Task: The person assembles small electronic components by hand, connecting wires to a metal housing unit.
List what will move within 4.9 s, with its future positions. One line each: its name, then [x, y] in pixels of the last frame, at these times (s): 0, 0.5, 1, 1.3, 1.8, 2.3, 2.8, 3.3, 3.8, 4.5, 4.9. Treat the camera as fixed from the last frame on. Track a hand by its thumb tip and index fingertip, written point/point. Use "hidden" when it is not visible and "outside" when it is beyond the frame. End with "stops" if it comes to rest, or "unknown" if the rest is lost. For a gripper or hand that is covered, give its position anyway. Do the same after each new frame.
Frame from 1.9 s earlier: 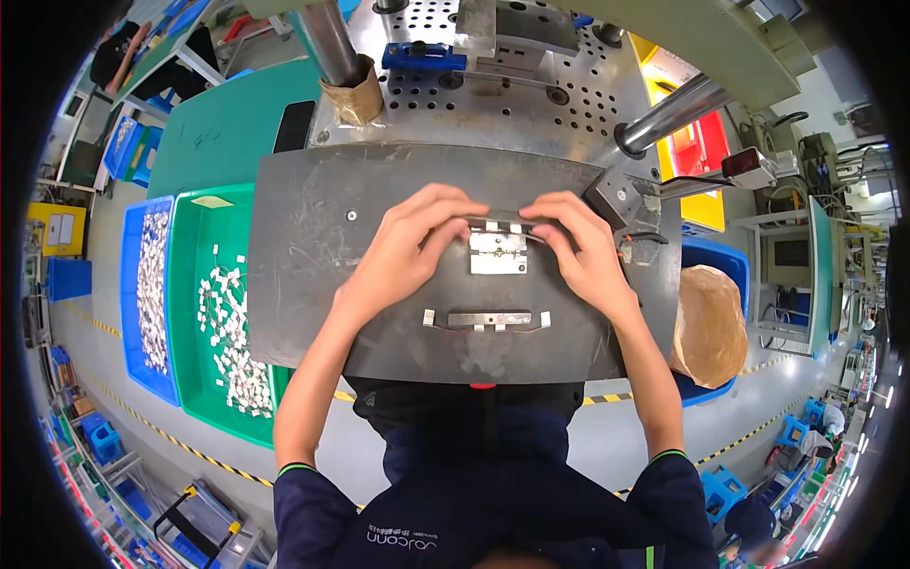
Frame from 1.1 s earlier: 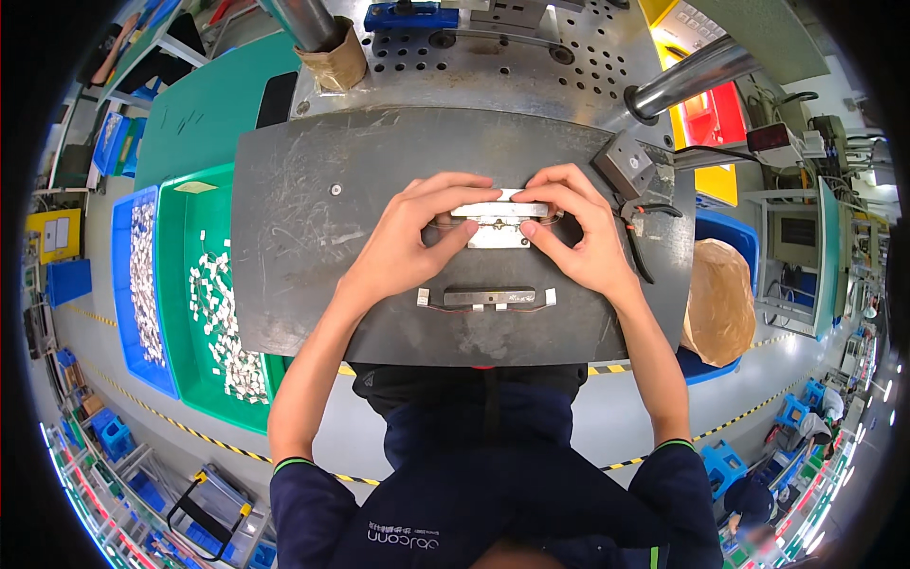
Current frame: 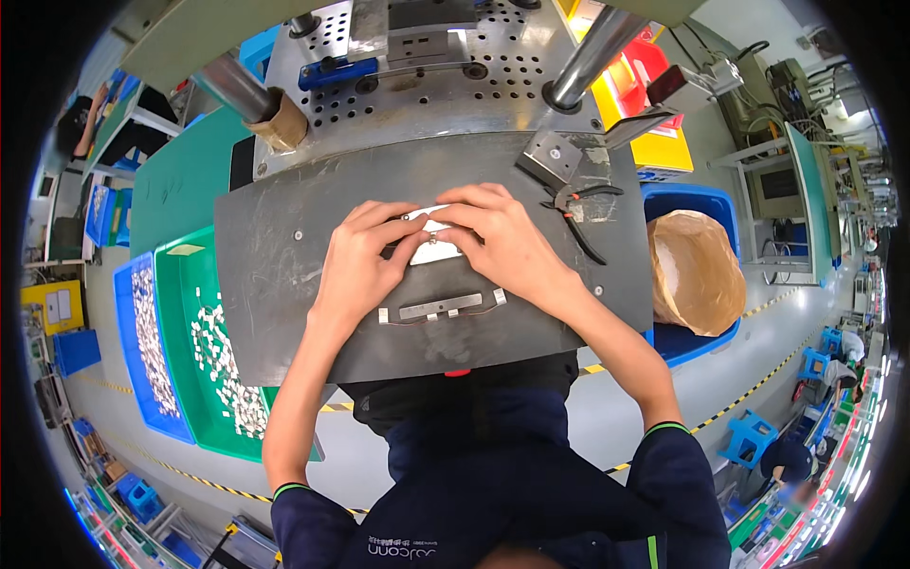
steel mold top block: [549, 159] [549, 159] [547, 208] [548, 214] [552, 214] [544, 217] [556, 222] [522, 265] [466, 376] [468, 358] [464, 308]
black and orange cutters: [573, 211] [581, 218] [607, 230] [607, 231] [576, 227] [720, 251] [697, 278] [563, 296] [712, 304] [569, 222] [569, 222]
left hand: [423, 237]/[421, 223] [531, 169]/[543, 127] [535, 237]/[541, 188] [536, 242]/[540, 192] [540, 242]/[545, 194] [536, 239]/[538, 193] [544, 237]/[536, 194] [545, 308]/[525, 240] [456, 394]/[455, 350] [452, 380]/[458, 331] [452, 340]/[448, 279]
right hand: [448, 240]/[437, 212] [575, 234]/[583, 208] [604, 246]/[619, 247] [606, 250]/[624, 254] [573, 249]/[590, 249] [707, 257]/[693, 267] [707, 279]/[681, 277] [547, 316]/[548, 331] [721, 286]/[711, 294] [490, 376]/[472, 346] [493, 337]/[470, 309]

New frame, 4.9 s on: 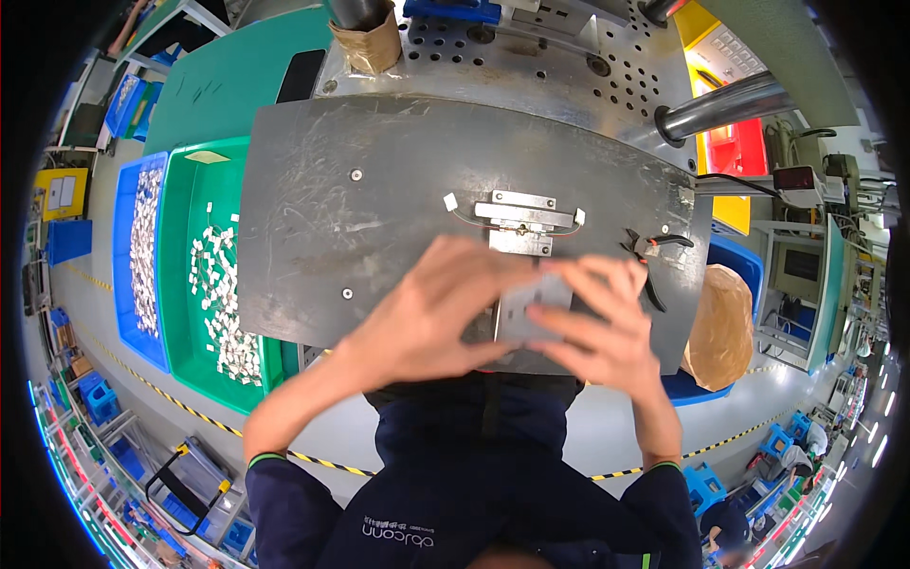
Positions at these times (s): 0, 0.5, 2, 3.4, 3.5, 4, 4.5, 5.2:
steel mold top block: [532, 309] [530, 223] hidden hidden hidden hidden hidden hidden
short wire with white connectors: [462, 307] [462, 307] [462, 307] [462, 307] [462, 307] [473, 317] [471, 315] [480, 363]
short wire with white connectors: [546, 315] [546, 315] [546, 315] [546, 315] [546, 315] [545, 314] [542, 314] [508, 341]
left hand: [504, 337]/[531, 277] [505, 257]/[531, 193] [533, 171]/[500, 181] [358, 352]/[360, 354] [355, 351]/[360, 352] [468, 313]/[471, 306] [470, 308]/[472, 302] [488, 356]/[487, 343]
right hand: [542, 343]/[535, 311] [533, 266]/[531, 208] [578, 3]/outside [597, 370]/[589, 379] [598, 369]/[591, 377] [517, 326]/[523, 327] [525, 313]/[527, 303] [501, 343]/[505, 343]

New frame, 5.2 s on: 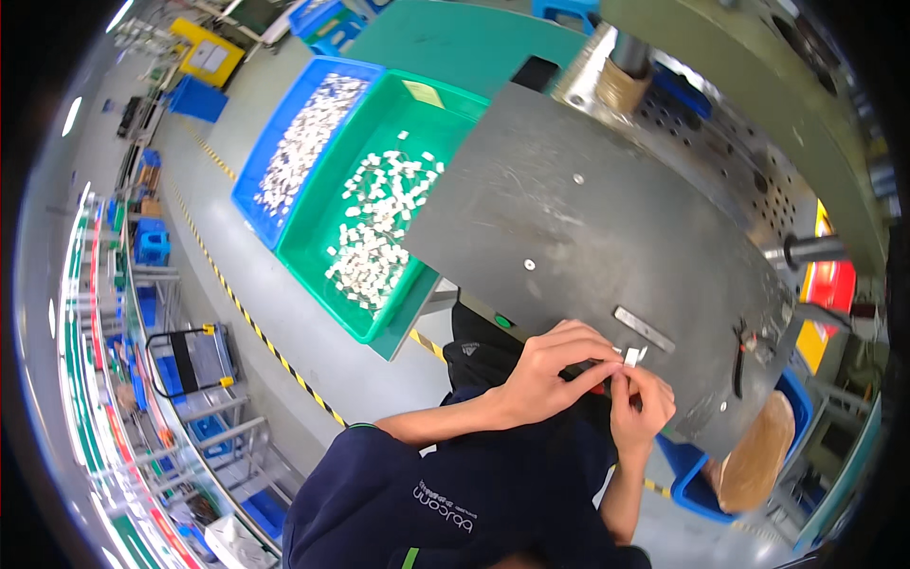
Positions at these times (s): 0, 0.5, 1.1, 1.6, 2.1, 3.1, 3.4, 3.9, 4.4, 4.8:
short wire with white connectors: hidden hidden hidden hidden [414, 157] [597, 304] [690, 337] [623, 376] stops
short wire with white connectors: hidden hidden hidden hidden [414, 157] [564, 295] [675, 279] [665, 295] stops
left hand: [610, 368]/[616, 356] [301, 147]/[288, 135] [407, 185]/[399, 177] [377, 188]/[391, 187] [422, 166]/[420, 158] [576, 308]/[587, 304] [643, 333]/[670, 315] [616, 333]/[624, 318] stops
right hand: [613, 367]/[619, 367] [618, 347]/[617, 342] [621, 343]/[620, 340] [618, 341]/[617, 338] [616, 340]/[616, 337] [608, 292]/[613, 266] [721, 343]/[730, 325] [632, 356]/[636, 344] [639, 344]/[655, 344] [640, 348]/[653, 350]

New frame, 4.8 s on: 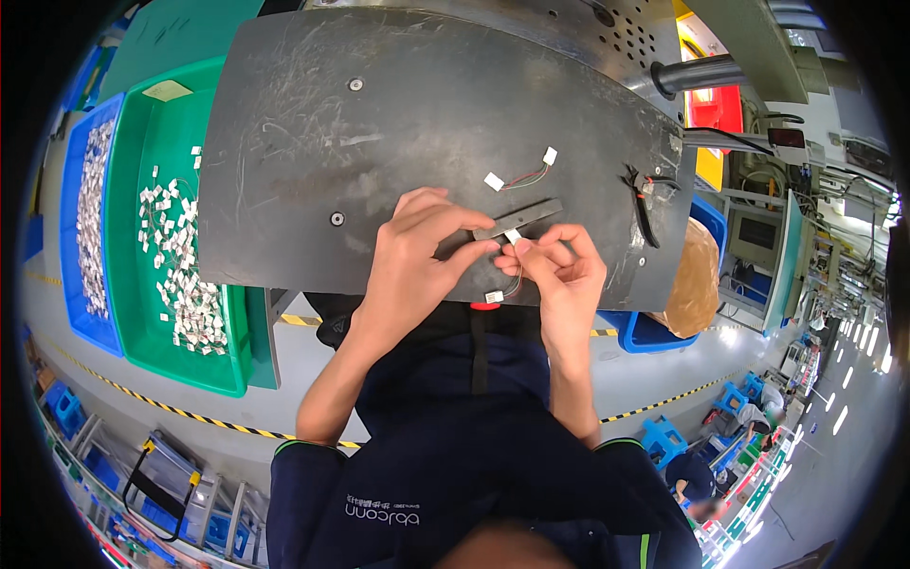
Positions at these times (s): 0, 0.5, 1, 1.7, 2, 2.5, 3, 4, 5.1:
slotted metal bar: [513, 222] [503, 232] [509, 228] [518, 223] [514, 218] [519, 215] [517, 225] [520, 103] [520, 103]
black and orange cutters: [643, 191] [643, 191] [643, 191] [643, 191] [643, 191] [643, 191] [641, 192] [662, 172] [662, 172]
short wire with white connectors: [515, 275] [508, 271] [503, 271] [501, 297] [502, 264] [508, 265] [496, 266] [476, 132] [506, 109]
short wire with white connectors: [526, 178] [526, 178] [518, 221] [547, 266] [557, 237] [538, 224] [553, 249] [534, 119] [533, 118]
left hand: [489, 244]/[481, 223] [492, 250]/[483, 229] [493, 232]/[500, 213] [521, 260]/[528, 244] [486, 240]/[490, 224] [490, 231]/[489, 220] [489, 238]/[494, 225] [509, 112]/[506, 99] [495, 113]/[494, 104]
right hand: [521, 243]/[536, 238] [537, 196]/[553, 187] [521, 228]/[527, 219] [541, 264]/[543, 252] [562, 245]/[566, 236] [545, 238]/[544, 225] [625, 184]/[628, 165] [527, 117]/[535, 94] [536, 131]/[546, 122]

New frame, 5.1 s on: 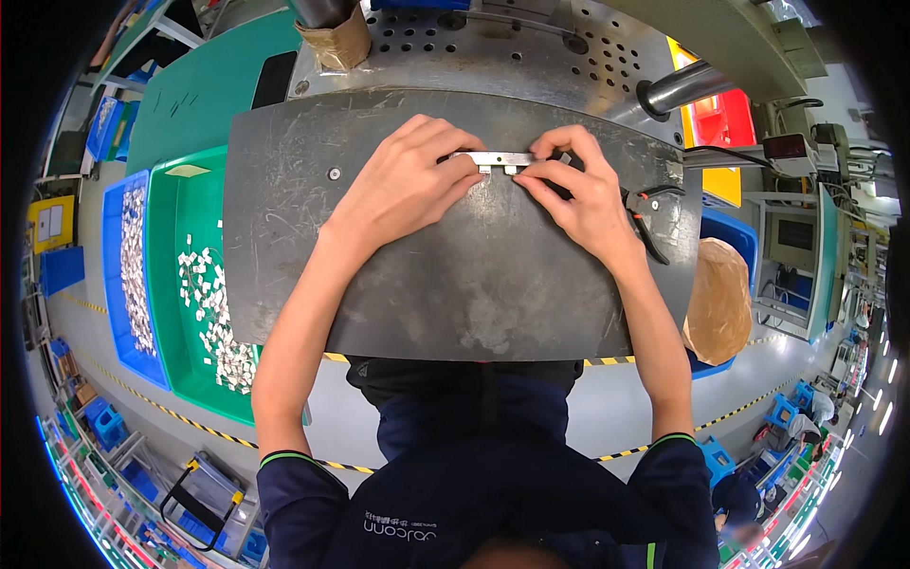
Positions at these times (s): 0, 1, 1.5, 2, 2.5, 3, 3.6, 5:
slotted metal bar: hidden hidden hidden hidden hidden [507, 190] [501, 185] [492, 258]
slotted metal bar: [499, 159] [500, 156] [504, 140] [490, 135] [490, 135] [490, 135] [490, 135] [501, 184]
silver mold base: hidden hidden hidden hidden [513, 277] [501, 203] stops
steel mold top block: hidden hidden outside [549, 5] [515, 250] [635, 145] [628, 150] [628, 150]
short wire with white connectors: hidden hidden hidden hidden hidden hidden [466, 193] [445, 270]
short wire with white connectors: hidden hidden hidden hidden hidden [548, 201] [537, 198] [537, 272]
short wire with white connectors: [482, 171] [487, 168] [485, 149] [447, 148] [447, 148] [447, 148] [447, 148] [483, 197]
short wire with white connectors: [515, 172] [517, 169] [547, 157] [535, 151] [535, 151] [535, 151] [535, 151] [526, 199]
left hand: [474, 176]/[470, 167] [478, 179]/[480, 165] [485, 156]/[480, 149] [460, 170]/[452, 130] [458, 272]/[476, 224] [470, 234]/[465, 179] [444, 196]/[463, 177] [470, 201]/[485, 180]
right hand: [521, 184]/[528, 174] [519, 180]/[531, 169] outside [525, 24]/outside [497, 280]/[515, 212] [603, 163]/[638, 136] [543, 193]/[537, 173] [527, 214]/[517, 184]

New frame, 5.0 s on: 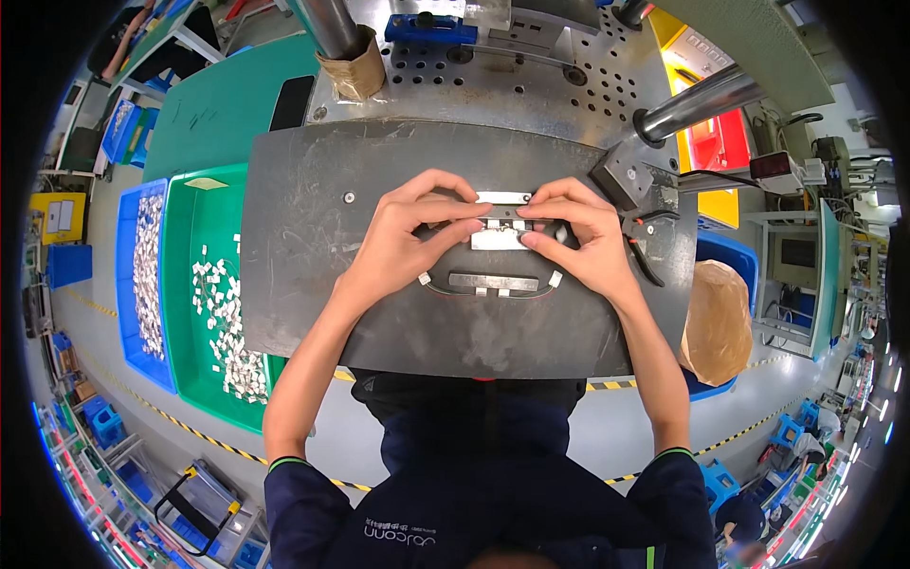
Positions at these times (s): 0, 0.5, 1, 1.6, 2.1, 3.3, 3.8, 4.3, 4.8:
steel mold top block: [623, 178] [623, 178] [623, 178] [623, 178] [623, 178] [623, 178] [609, 213] [617, 218] [606, 213]
black and orange cutters: [637, 233] [637, 233] [637, 233] [637, 233] [637, 233] [633, 237] [644, 238] [671, 254] [718, 348]
short wire with white connectors: [485, 225] [460, 225] [448, 224] [455, 223] [452, 221] hidden [473, 225] stops
short wire with white connectors: [526, 226] [531, 229] [536, 225] [547, 223] [551, 218] [525, 219] hidden hidden hidden
left hand: [473, 228]/[487, 208] [469, 234]/[488, 210] [460, 232]/[482, 209] [467, 224]/[490, 202] [468, 226]/[490, 205] [589, 176]/[622, 132] [582, 235]/[604, 188] [592, 238]/[608, 192] [580, 234]/[593, 183]
right hand: [527, 241]/[518, 212] [528, 240]/[515, 211] [508, 252]/[490, 236] [533, 228]/[517, 204] [531, 223]/[520, 191] [626, 260]/[644, 236] [631, 262]/[646, 267] [659, 266]/[658, 300] [714, 345]/[697, 359]

